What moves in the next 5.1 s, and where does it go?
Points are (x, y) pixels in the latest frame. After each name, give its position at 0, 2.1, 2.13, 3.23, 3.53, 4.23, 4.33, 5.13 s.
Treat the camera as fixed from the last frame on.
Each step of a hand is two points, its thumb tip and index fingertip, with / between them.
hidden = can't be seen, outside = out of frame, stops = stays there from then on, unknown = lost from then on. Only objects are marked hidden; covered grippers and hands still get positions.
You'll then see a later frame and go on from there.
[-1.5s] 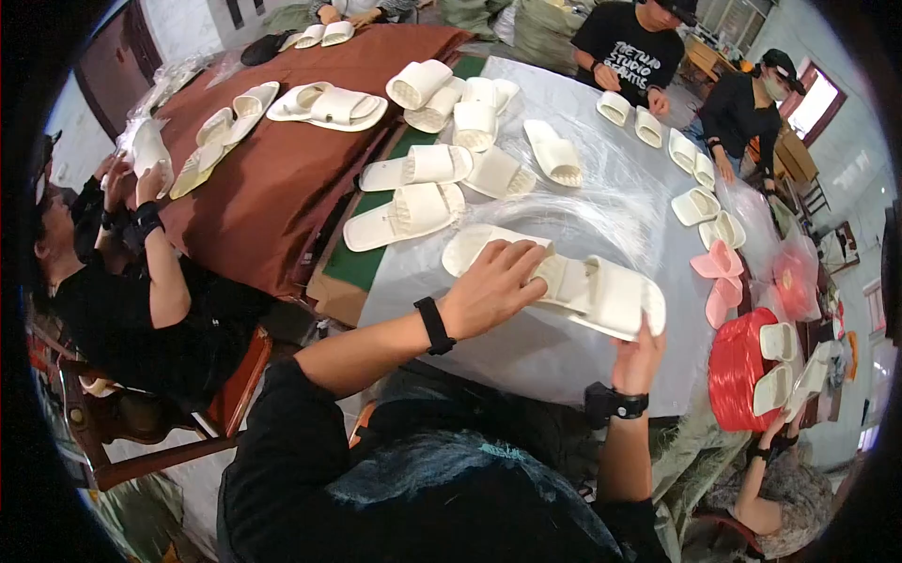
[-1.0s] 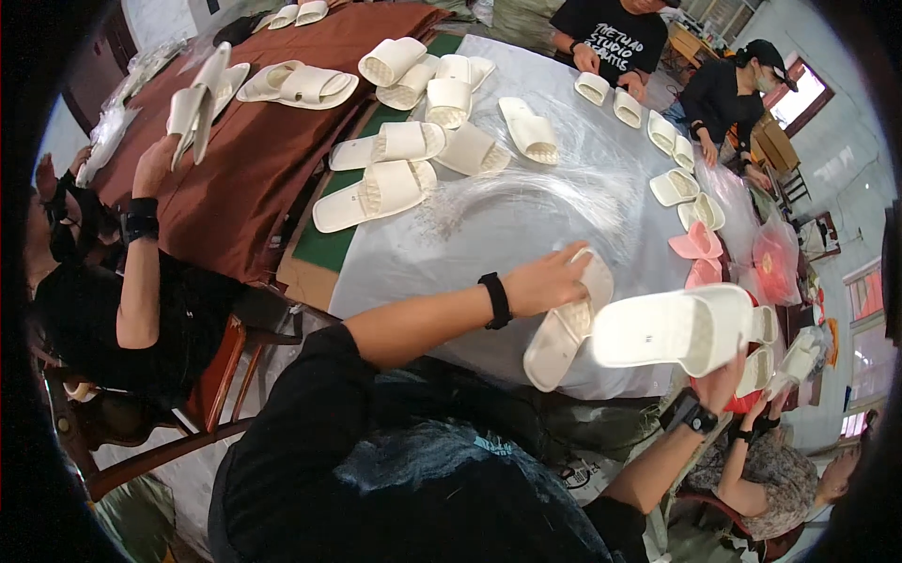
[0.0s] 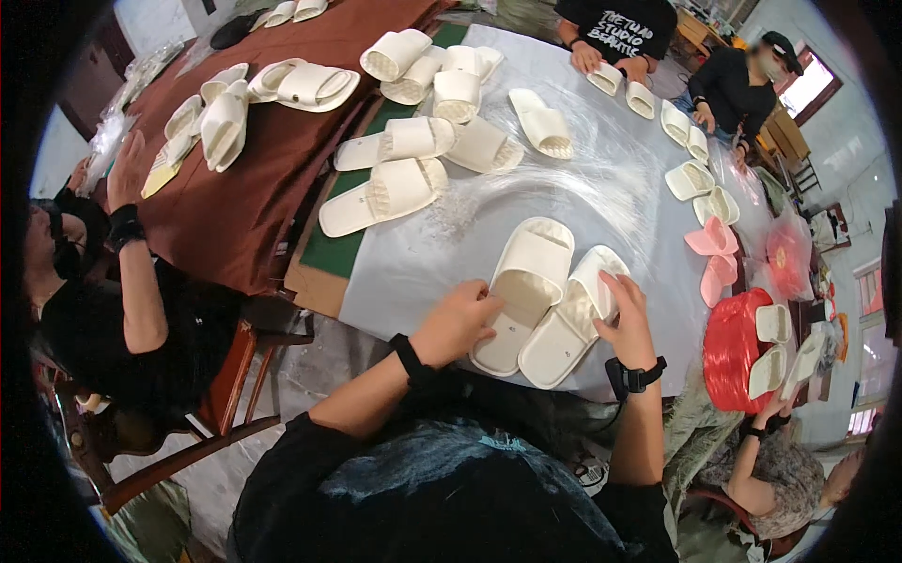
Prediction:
cream slide slipper: (572, 318) (567, 295) stops
thin clear plastic tie: hidden (572, 136) (575, 135) (576, 296) (530, 306) (516, 279) (517, 278) (511, 270)
left hand: (486, 335)/(503, 301) (520, 171)/(531, 159) (515, 171)/(527, 162) (514, 219)/(522, 210) (506, 219)/(512, 211) (483, 204)/(477, 203) (482, 206)/(473, 207) (497, 207)/(487, 198)
right hand: (598, 324)/(606, 276) (616, 126)/(625, 121) (633, 124)/(641, 120) (631, 377)/(636, 380) (553, 391)/(563, 400) (545, 344)/(553, 355) (551, 345)/(556, 356) (526, 325)/(529, 322)

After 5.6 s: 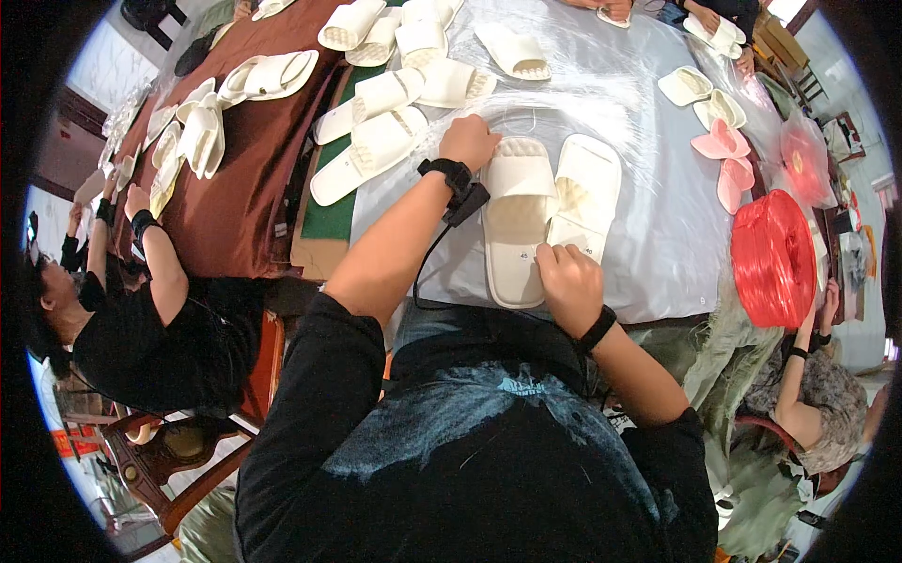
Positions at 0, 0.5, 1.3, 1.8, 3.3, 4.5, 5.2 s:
cream slide slipper: (582, 208) (583, 209) (582, 219) (593, 237) (572, 203) stops
thin clear plastic tie: (524, 205) (524, 211) (573, 186) (596, 178) (573, 151) (559, 148) (560, 147)
left hand: (492, 142)/(486, 143) (490, 141)/(487, 141) (589, 147)/(588, 139) (604, 166)/(596, 162) (561, 139)/(557, 138) (556, 148)/(553, 144) (557, 148)/(554, 146)
right hand: (549, 267)/(548, 259) (561, 282)/(560, 278) (587, 237)/(581, 232) (596, 218)/(596, 213) (594, 121)/(587, 126) (563, 149)/(566, 154) (565, 150)/(565, 157)

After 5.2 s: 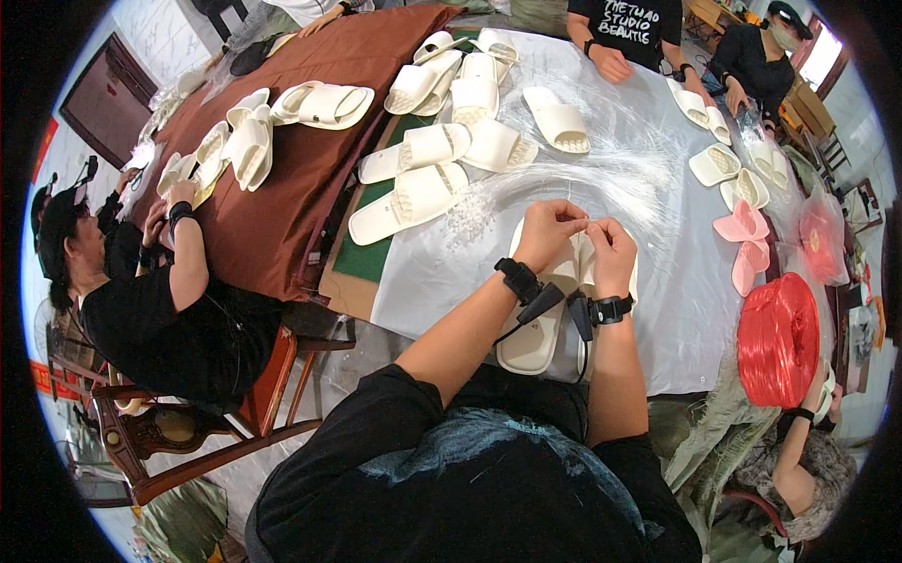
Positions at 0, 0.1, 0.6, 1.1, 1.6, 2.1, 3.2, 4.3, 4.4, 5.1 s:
left hand: (585, 223)/(583, 221) (585, 224)/(582, 221) (590, 224)/(589, 222) (588, 218)/(587, 219) (588, 215)/(587, 215) (594, 224)/(591, 222) (592, 223)/(590, 223) (591, 220)/(588, 221) (592, 221)/(589, 221) (567, 199)/(567, 198)

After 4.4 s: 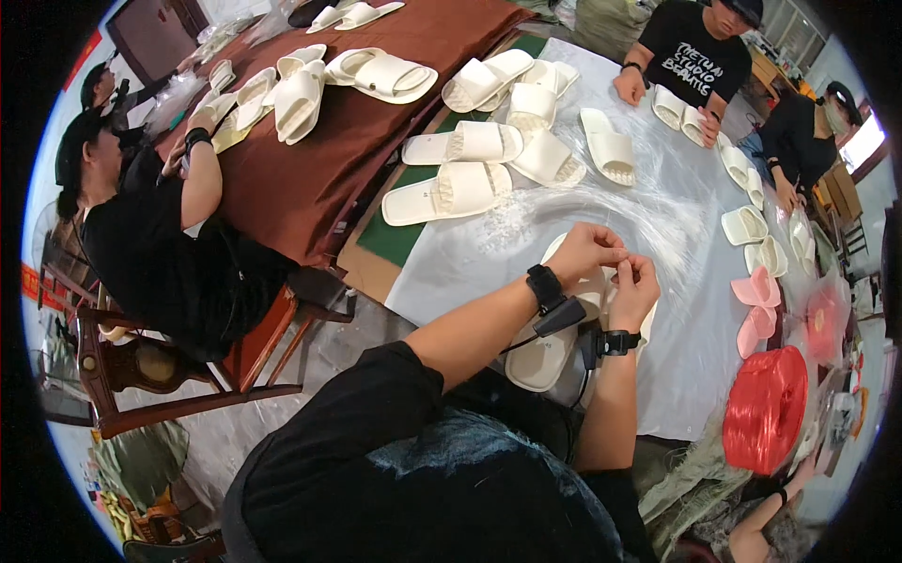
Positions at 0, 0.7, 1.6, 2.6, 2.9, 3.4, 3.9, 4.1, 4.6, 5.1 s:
cream slide slipper: (547, 343) (547, 343) (783, 384) (791, 389) stops
cream slide slipper: (606, 310) (606, 310) (813, 394) (780, 443) stops
cream slide slipper: (355, 66) (355, 66) (355, 66) (361, 66) (391, 36) (568, 165) (576, 292) (602, 306) (612, 324) (612, 324)
cream slide slipper: (395, 79) (395, 79) (395, 79) (416, 79) (458, 57) (635, 267) (656, 359) (707, 424) (634, 356) (541, 302)
left hand: (624, 254)/(621, 253) (606, 227)/(606, 226) (551, 259)/(551, 251) (407, 97)/(405, 63) (423, 74)/(429, 45) (568, 249)/(584, 184) (538, 249)/(576, 209) (591, 273)/(624, 241) (563, 299)/(578, 260) (506, 314)/(530, 264)
right hand: (624, 261)/(623, 260) (599, 359)/(604, 344) (793, 403)/(802, 395) (735, 399)/(744, 387) (669, 342)/(690, 305) (664, 312)/(669, 287) (697, 416)/(701, 400) (753, 460)/(757, 444) (708, 298)/(699, 286) (662, 280)/(670, 265)

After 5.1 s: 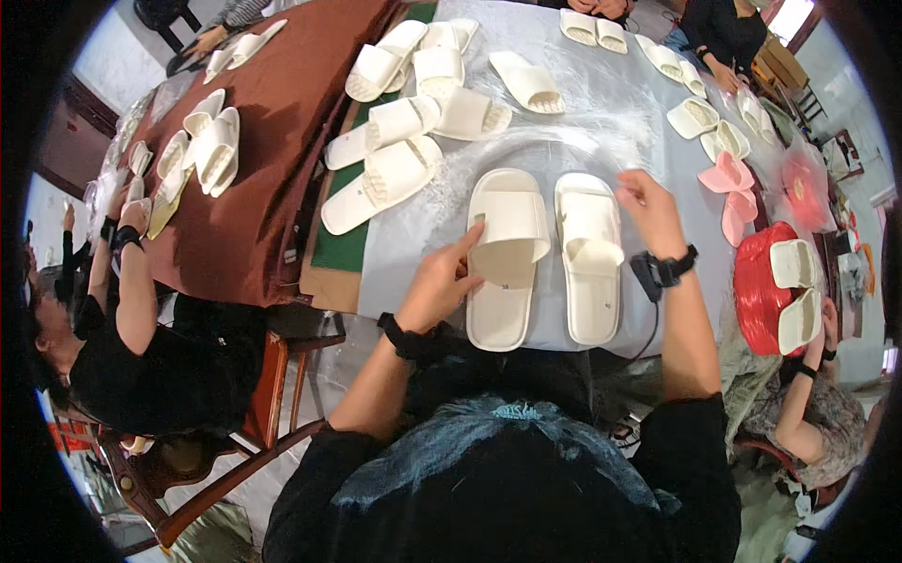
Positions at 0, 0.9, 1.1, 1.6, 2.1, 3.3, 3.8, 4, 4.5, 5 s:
thin clear plastic tie: hidden hidden hidden (662, 193) hidden (604, 371) (560, 375) (567, 374) (541, 262) (524, 255)
left hand: (475, 283)/(480, 225) (474, 253)/(479, 212) (509, 202)/(516, 169) (645, 198)/(653, 191) (600, 148)/(596, 147) (537, 274)/(559, 300) (544, 305)/(563, 327) (535, 278)/(553, 296) (532, 228)/(546, 238) (517, 251)/(522, 238)
right hand: (620, 195)/(623, 177) (655, 226)/(655, 221) (670, 217)/(670, 213) (670, 203)/(668, 199) (816, 288)/(815, 275) (670, 415)/(673, 419) (696, 352)/(687, 362) (627, 323)/(626, 325) (542, 271)/(539, 286) (532, 252)/(530, 275)

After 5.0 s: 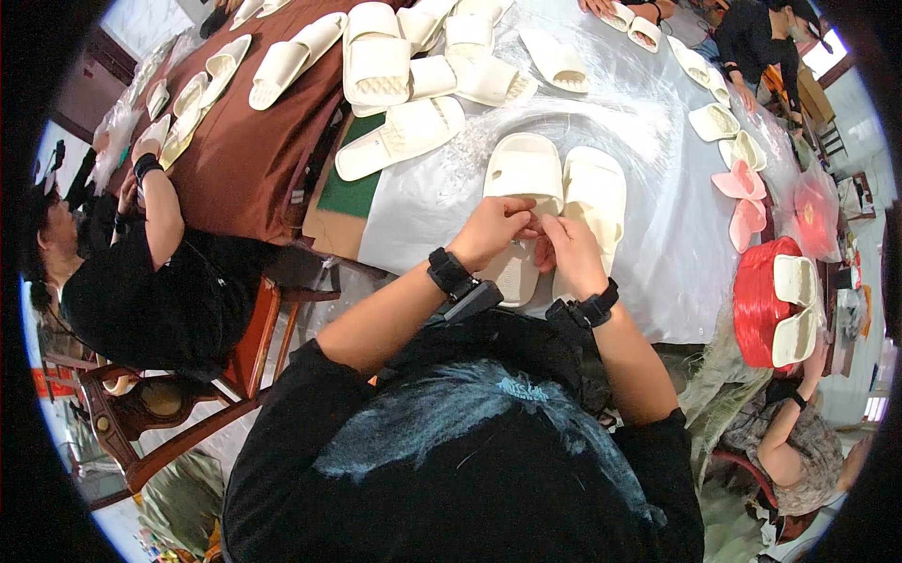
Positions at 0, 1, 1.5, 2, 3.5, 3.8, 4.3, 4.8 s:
cream slide slipper: (521, 204) (521, 204) (514, 220) (524, 217) (537, 240) stops
thin clear plastic tie: (536, 222) (532, 207) (533, 197) (533, 200) (577, 201) (591, 211) hidden hidden
left hand: (530, 217)/(536, 206) (519, 216)/(524, 200) (549, 157)/(523, 147) (541, 166)/(519, 151) (593, 138)/(590, 138) (598, 164)/(595, 164) (595, 182)/(592, 186) (596, 177)/(593, 181)
right hand: (545, 220)/(539, 243) (533, 205)/(529, 212) (533, 206)/(533, 204) (533, 204)/(527, 212) (588, 250)/(579, 236) (602, 247)/(597, 248) (593, 218)/(596, 209) (594, 203)/(587, 199)

